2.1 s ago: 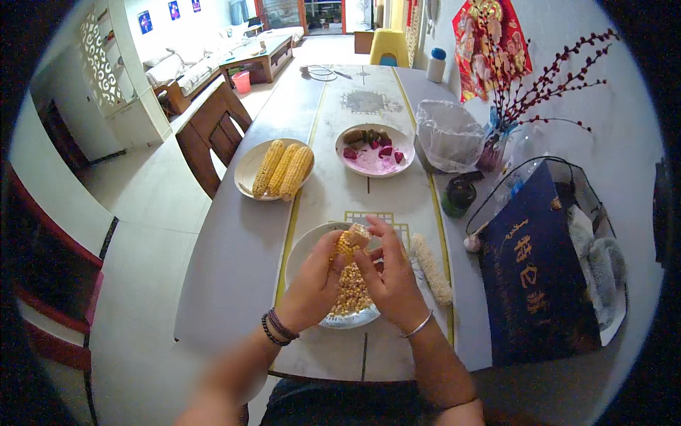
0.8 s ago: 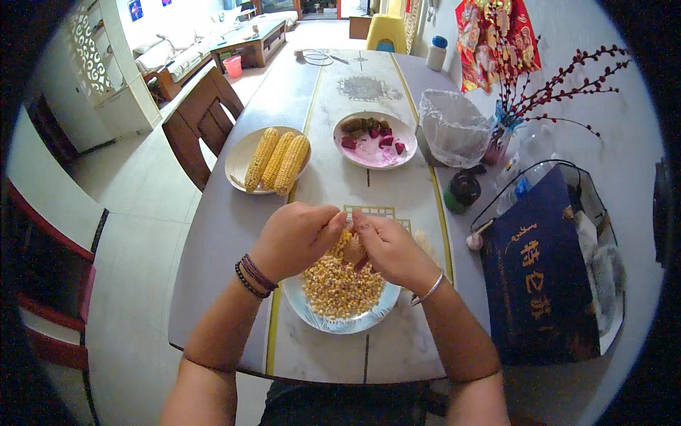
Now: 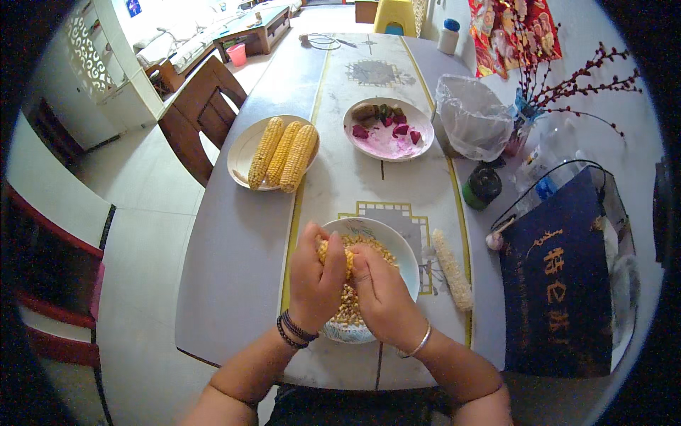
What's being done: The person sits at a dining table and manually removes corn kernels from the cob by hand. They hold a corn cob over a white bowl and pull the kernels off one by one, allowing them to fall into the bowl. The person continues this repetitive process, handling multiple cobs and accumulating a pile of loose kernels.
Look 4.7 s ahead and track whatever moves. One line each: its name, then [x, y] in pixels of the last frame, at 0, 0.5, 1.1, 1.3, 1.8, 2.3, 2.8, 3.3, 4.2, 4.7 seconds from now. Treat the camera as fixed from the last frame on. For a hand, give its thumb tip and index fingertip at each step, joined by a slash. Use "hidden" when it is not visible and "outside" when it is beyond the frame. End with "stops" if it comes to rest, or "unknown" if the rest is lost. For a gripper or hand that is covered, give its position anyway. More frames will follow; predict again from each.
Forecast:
short partly shelled corn cob: [340, 259] [352, 286] [332, 257] [339, 265] [336, 256] [341, 252] [357, 246] [355, 241] [377, 263] [381, 256]
left hand: [339, 238]/[329, 242] [350, 274]/[342, 271] [325, 242]/[313, 234] [335, 255]/[320, 244] [318, 243]/[314, 226] [330, 242]/[326, 213] [353, 259]/[339, 218] [357, 257]/[342, 211] [362, 267]/[375, 226] [352, 249]/[351, 218]
right hand: [357, 259]/[350, 256] [359, 254]/[343, 272] [355, 261]/[350, 257] [358, 260]/[352, 263] [370, 248]/[366, 253] [352, 267]/[349, 247] [360, 266]/[359, 258] [375, 249]/[364, 236] [381, 258]/[384, 236] [396, 239]/[385, 239]

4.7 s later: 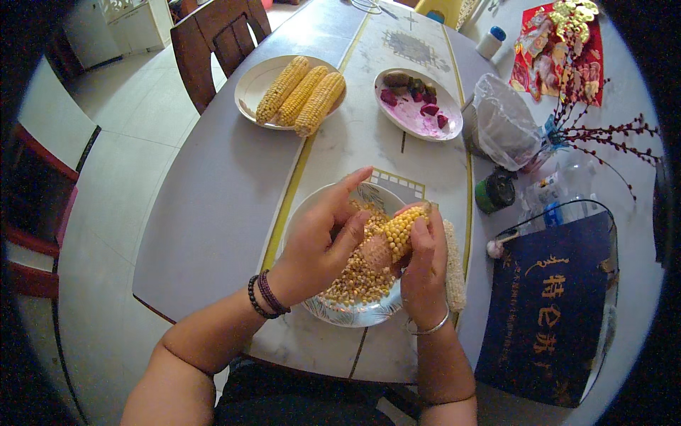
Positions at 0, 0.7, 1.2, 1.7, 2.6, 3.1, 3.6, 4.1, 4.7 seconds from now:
short partly shelled corn cob: [396, 234] [398, 222] [381, 241] [381, 256] [392, 244] [380, 260] [374, 229] [376, 234] [396, 226]
left hand: [366, 218]/[371, 183] [377, 224]/[374, 201] [373, 220]/[373, 226] [376, 228]/[379, 229] [386, 236]/[384, 234] [372, 233]/[359, 252] [373, 215]/[374, 212] [373, 237]/[373, 203] [364, 214]/[366, 204]
right hand: [420, 220]/[402, 217] [428, 208]/[399, 203] [395, 229]/[399, 238] [393, 256]/[397, 247] [410, 230]/[408, 234] [388, 262]/[386, 250] [384, 233]/[393, 215] [395, 225]/[377, 223] [422, 212]/[401, 208]

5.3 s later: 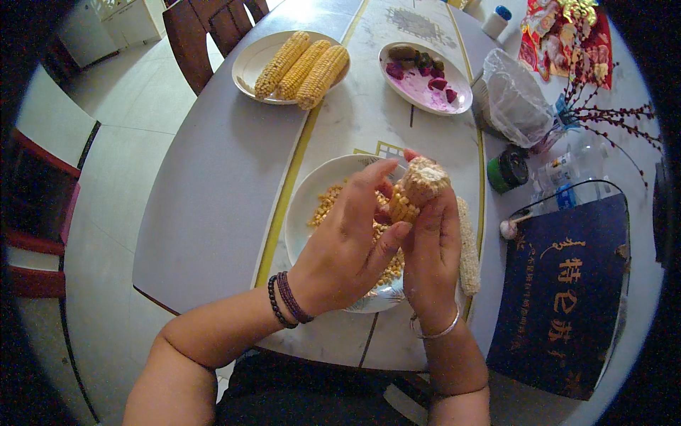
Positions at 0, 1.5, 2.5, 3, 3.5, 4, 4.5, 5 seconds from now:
short partly shelled corn cob: [414, 192] [370, 206] [386, 222] [372, 211] [362, 213] [379, 220] [396, 232] [359, 205]
left hand: [407, 224]/[392, 170] [358, 170]/[369, 194] [373, 189]/[366, 208] [358, 176]/[352, 199] [350, 174]/[357, 202] [363, 184]/[356, 206] [391, 219]/[377, 226] [342, 162]/[333, 189]
right hand: [436, 198]/[413, 164] [383, 213]/[389, 175] [397, 204]/[391, 195] [375, 212]/[378, 199] [368, 217]/[383, 193] [390, 209]/[391, 208] [414, 199]/[404, 223] [363, 226]/[370, 182]

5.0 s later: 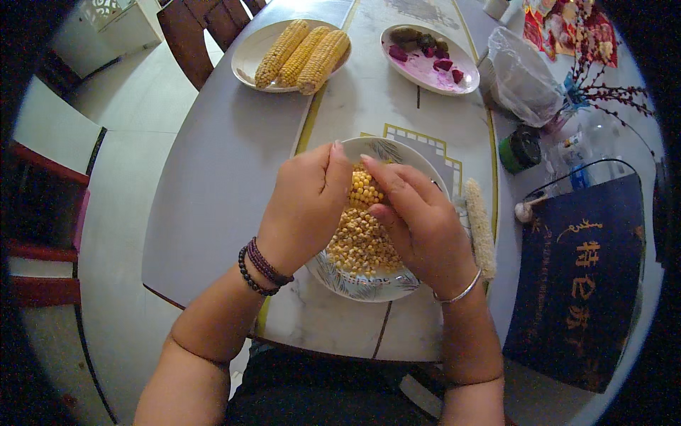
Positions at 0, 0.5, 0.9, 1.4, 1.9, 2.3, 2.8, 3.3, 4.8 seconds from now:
short partly shelled corn cob: [364, 189] [370, 189] [365, 192] [363, 183] [374, 185] [387, 192] [381, 198] [380, 191] [394, 190]
left hand: [343, 145]/[337, 174] [356, 151]/[346, 174] [353, 146]/[343, 172] [387, 176]/[357, 171] [388, 180]/[366, 164] [396, 193]/[376, 176] [367, 172]/[360, 174] [366, 163]/[361, 166] [395, 189]/[390, 134]
right hand: [370, 210]/[374, 164] [370, 203]/[376, 171] [370, 207]/[372, 172] [389, 188]/[374, 171] [400, 180]/[380, 174] [413, 175]/[385, 187] [393, 194]/[385, 185] [390, 189]/[383, 178] [411, 187]/[393, 162]

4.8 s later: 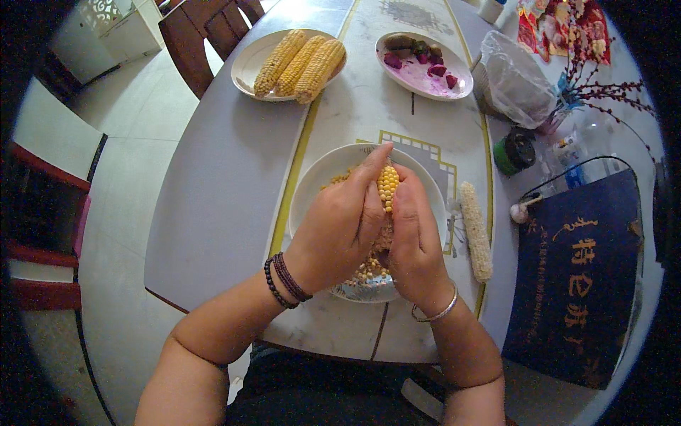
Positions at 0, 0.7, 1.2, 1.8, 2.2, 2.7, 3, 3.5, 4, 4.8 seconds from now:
short partly shelled corn cob: [387, 194] [391, 201] [393, 191] [392, 194] [387, 201] [393, 203] [405, 184] [380, 188] [369, 206] [375, 217]
left hand: [388, 192]/[383, 140] [378, 185]/[394, 147] [386, 188]/[396, 149] [381, 185]/[391, 136] [383, 188]/[391, 153] [374, 186]/[393, 142] [379, 186]/[388, 159] [367, 164]/[358, 164] [353, 168]/[342, 184] [368, 185]/[354, 195]
right hand: [404, 190]/[387, 167] [412, 187]/[390, 162] [401, 193]/[399, 161] [406, 187]/[398, 159] [399, 193]/[388, 165] [415, 183]/[404, 154] [425, 171]/[418, 158] [400, 196]/[406, 173] [385, 196]/[370, 196] [383, 199]/[373, 211]

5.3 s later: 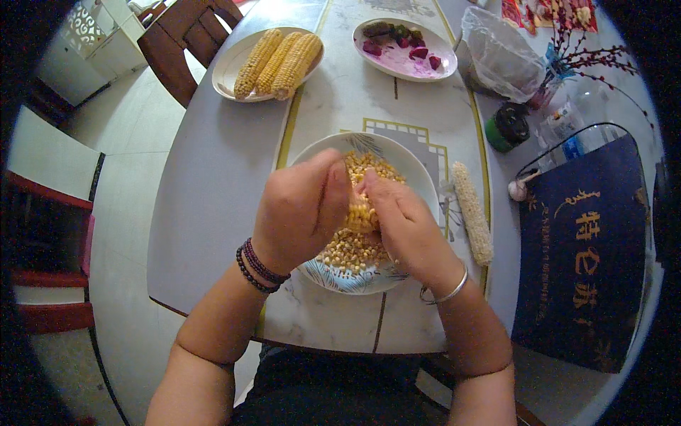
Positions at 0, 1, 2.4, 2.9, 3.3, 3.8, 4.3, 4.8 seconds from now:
short partly shelled corn cob: [360, 211] [344, 192] [368, 205] [346, 188] [365, 211] [328, 180] [360, 206] [328, 180]
left hand: [346, 171]/[334, 187] [325, 146]/[321, 170] [361, 181]/[348, 185] [331, 155]/[324, 168] [344, 165]/[337, 177] [294, 131]/[309, 163] [349, 175]/[335, 181] [286, 134]/[302, 160]
right hand: [368, 183]/[356, 205] [359, 185]/[354, 181] [375, 183]/[371, 212] [356, 186]/[357, 192] [380, 175]/[364, 200] [342, 198]/[350, 173] [369, 182]/[357, 203] [362, 179]/[348, 179]

